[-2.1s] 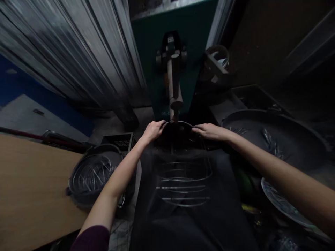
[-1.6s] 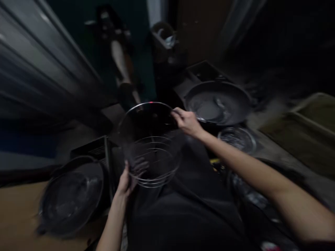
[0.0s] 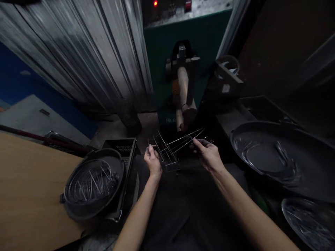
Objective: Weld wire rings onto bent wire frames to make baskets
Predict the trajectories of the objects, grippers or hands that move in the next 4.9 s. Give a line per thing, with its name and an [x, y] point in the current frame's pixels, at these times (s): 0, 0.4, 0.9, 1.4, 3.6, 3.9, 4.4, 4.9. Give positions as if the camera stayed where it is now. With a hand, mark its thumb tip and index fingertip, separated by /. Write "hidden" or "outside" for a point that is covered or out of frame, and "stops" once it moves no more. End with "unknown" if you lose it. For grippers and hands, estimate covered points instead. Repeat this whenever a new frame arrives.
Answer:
short wire piece: [193, 140] [186, 136] [185, 135] hidden hidden hidden hidden hidden
short wire piece: hidden hidden hidden hidden hidden [213, 152] [193, 139] [188, 138]
left hand: [150, 145]/[155, 147] [150, 142]/[155, 145] [150, 139]/[155, 143] [147, 135]/[153, 138] [153, 146]/[156, 147] [151, 145]/[155, 146] [147, 146]/[153, 147] [148, 145]/[153, 146]
right hand: [193, 139]/[193, 141] [187, 137]/[190, 139] [184, 135]/[190, 135] [191, 136]/[194, 139] unknown

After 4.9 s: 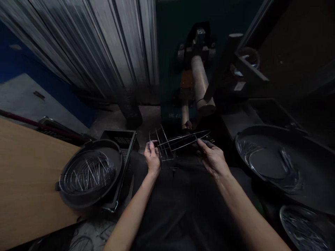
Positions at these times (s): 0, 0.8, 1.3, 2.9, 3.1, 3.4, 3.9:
round wire basket frame: hidden hidden hidden [81, 189] [81, 189] [83, 185] [142, 162]
left hand: [152, 141]/[156, 143] [151, 134]/[157, 136] [150, 132]/[156, 134] unknown

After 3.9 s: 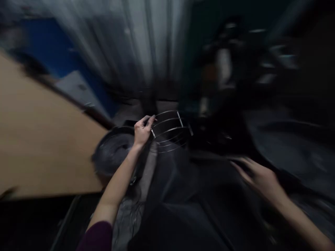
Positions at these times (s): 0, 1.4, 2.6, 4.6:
round wire basket frame: [171, 130] [222, 155] [214, 134] [206, 129]
curved wire hoop: hidden [315, 148] [213, 121] [216, 121]
left hand: [153, 119]/[155, 124] [301, 165]/[301, 155] [204, 136]/[200, 115] [206, 155]/[207, 149]

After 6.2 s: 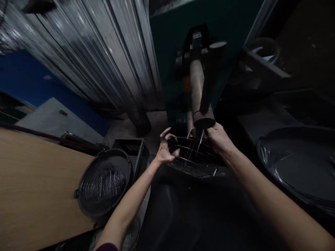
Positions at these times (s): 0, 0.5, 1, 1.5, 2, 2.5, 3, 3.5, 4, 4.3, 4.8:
round wire basket frame: [192, 159] [191, 156] [204, 170] [204, 222] [204, 207] [204, 206] [199, 206] [202, 200] [198, 205] [198, 213] [206, 199]
curved wire hoop: [200, 141] [196, 144] [223, 149] hidden hidden hidden hidden hidden hidden hidden hidden
left hand: [181, 150]/[169, 128] [179, 147]/[168, 126] [189, 176]/[195, 154] [190, 178]/[183, 145] [221, 166]/[223, 163] [210, 162]/[209, 166] [221, 159]/[221, 160] [213, 153]/[215, 156] [206, 151]/[206, 151] [188, 200]/[194, 183] [190, 197]/[197, 172]
right hand: [199, 118]/[203, 124] [193, 120]/[200, 122] [221, 121]/[223, 127] [242, 179]/[234, 173] [209, 148]/[204, 145] [210, 152]/[205, 141] [198, 208]/[193, 200] [224, 219]/[221, 225] [211, 215]/[203, 204] [205, 213]/[205, 214] [199, 173]/[207, 174]

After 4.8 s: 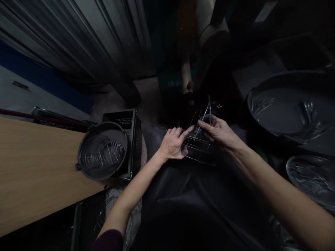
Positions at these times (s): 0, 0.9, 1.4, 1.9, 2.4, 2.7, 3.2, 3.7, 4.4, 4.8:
round wire basket frame: [200, 145] [191, 105] [193, 108] [190, 108] [186, 105] [188, 105] [199, 115] [216, 133] [207, 189] [206, 187]
left hand: [185, 147]/[192, 125] [183, 109]/[178, 89] [181, 105]/[178, 79] [176, 106]/[169, 81] unknown
right hand: [196, 120]/[202, 123] [193, 70]/[202, 74] [196, 64]/[204, 72] [194, 67]/[205, 71] [189, 69]/[198, 71] [191, 63]/[200, 66] [202, 100]/[199, 106] [267, 107]/[246, 94] [235, 147]/[222, 133] [230, 139]/[221, 129]

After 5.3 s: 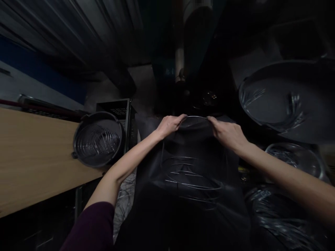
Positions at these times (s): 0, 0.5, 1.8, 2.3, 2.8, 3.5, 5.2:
round wire basket frame: [193, 171] [191, 164] [180, 146] [187, 145] [191, 146] [206, 142] [166, 98]
left hand: [183, 121]/[185, 116] [177, 101]/[177, 100] [168, 81]/[167, 86] [170, 81]/[169, 86] [149, 97]/[154, 99] [167, 128]/[168, 132] [139, 94]/[146, 96]
right hand: [211, 125]/[206, 116] [203, 103]/[194, 97] [188, 79]/[191, 83] [200, 81]/[203, 89] [218, 91]/[214, 98] [290, 116]/[267, 116] [189, 84]/[192, 92]

